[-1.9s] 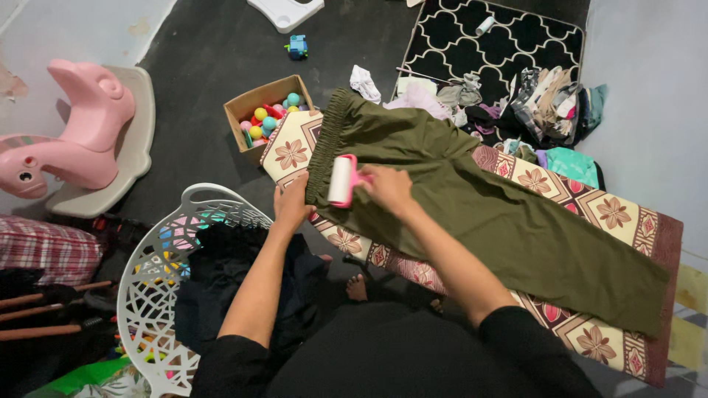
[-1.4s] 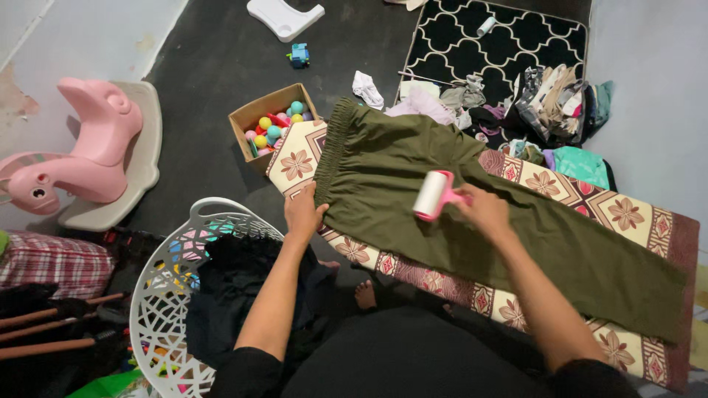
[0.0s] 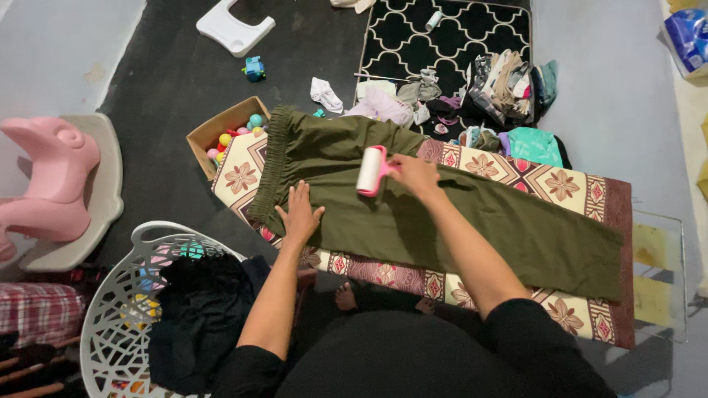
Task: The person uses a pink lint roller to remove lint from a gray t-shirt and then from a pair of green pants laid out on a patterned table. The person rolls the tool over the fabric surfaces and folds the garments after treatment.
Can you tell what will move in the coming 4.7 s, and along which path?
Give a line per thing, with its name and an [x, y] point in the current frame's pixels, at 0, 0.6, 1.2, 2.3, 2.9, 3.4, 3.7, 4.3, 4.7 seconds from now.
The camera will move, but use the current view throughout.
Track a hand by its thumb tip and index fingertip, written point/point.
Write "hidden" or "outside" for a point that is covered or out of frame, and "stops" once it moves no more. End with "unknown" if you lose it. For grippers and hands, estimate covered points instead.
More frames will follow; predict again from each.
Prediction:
pink lint roller: [374, 171] [483, 198] [462, 196] [384, 169] [483, 205] [363, 205] [449, 220] [355, 247] [482, 260]
left hand: [322, 211]/[305, 184] [386, 182]/[397, 163] [395, 151]/[399, 141] [332, 215]/[326, 196] [319, 219]/[316, 196] [326, 240]/[317, 193] [326, 244]/[317, 195] [326, 243]/[318, 195] [347, 235]/[339, 198]
right hand: [388, 176]/[391, 165] [502, 204]/[504, 194] [480, 198]/[482, 188] [401, 176]/[406, 168] [504, 204]/[500, 196] [383, 209]/[382, 197] [473, 221]/[469, 211] [378, 254]/[376, 242] [503, 269]/[504, 251]

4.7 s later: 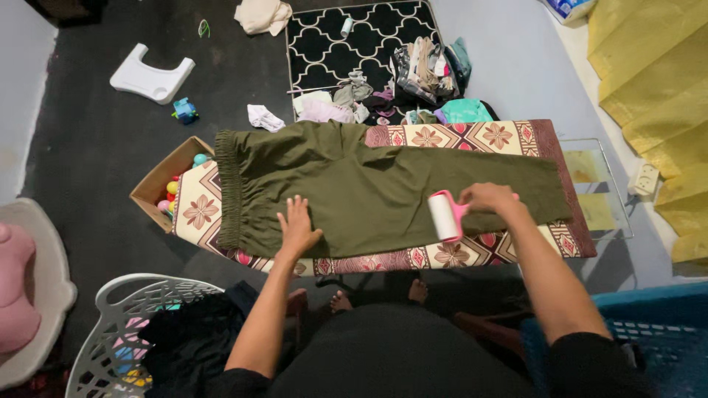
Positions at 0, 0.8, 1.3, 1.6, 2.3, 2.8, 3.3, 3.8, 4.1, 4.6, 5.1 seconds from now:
pink lint roller: [447, 216] [460, 210] [380, 212] [460, 189] [383, 186] [474, 172] [397, 162] [496, 158] [419, 179] [510, 176] [427, 213]
left hand: [320, 233]/[303, 200] [362, 219]/[356, 191] [335, 217]/[329, 189] [338, 216]/[332, 190] [338, 210]/[329, 189] [383, 198]/[371, 158] [371, 203]/[353, 159] [381, 202]/[375, 168] [394, 202]/[383, 190] [384, 204]/[382, 200] [398, 212]/[392, 193]
right hand: [466, 217]/[462, 202] [481, 205]/[475, 197] [402, 211]/[397, 201] [476, 187]/[471, 178] [399, 183]/[399, 175] [493, 171]/[495, 161] [414, 157]/[413, 150] [513, 155]/[508, 144] [437, 174]/[432, 167] [527, 172]/[524, 164] [447, 208]/[444, 202]

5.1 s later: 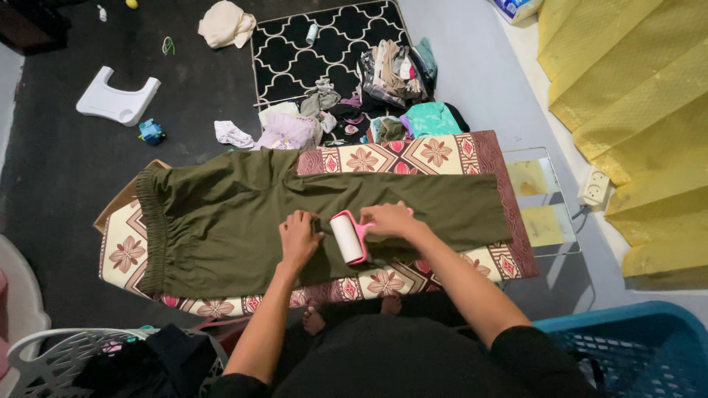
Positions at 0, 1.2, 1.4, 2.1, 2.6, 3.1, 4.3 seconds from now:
pink lint roller: [350, 237] [427, 241] [471, 234] [483, 230] [506, 221] [479, 190] [437, 181]
left hand: [323, 236]/[315, 217] [347, 262]/[348, 256] [360, 247]/[362, 232] [378, 234]/[377, 187] [386, 224]/[378, 183] [383, 231]/[372, 182] [386, 232]/[366, 181]
right hand: [368, 231]/[368, 224] [443, 240]/[444, 230] [486, 235]/[488, 225] [500, 229]/[499, 221] [513, 230]/[525, 230] [484, 197]/[497, 196] [450, 180]/[449, 168]

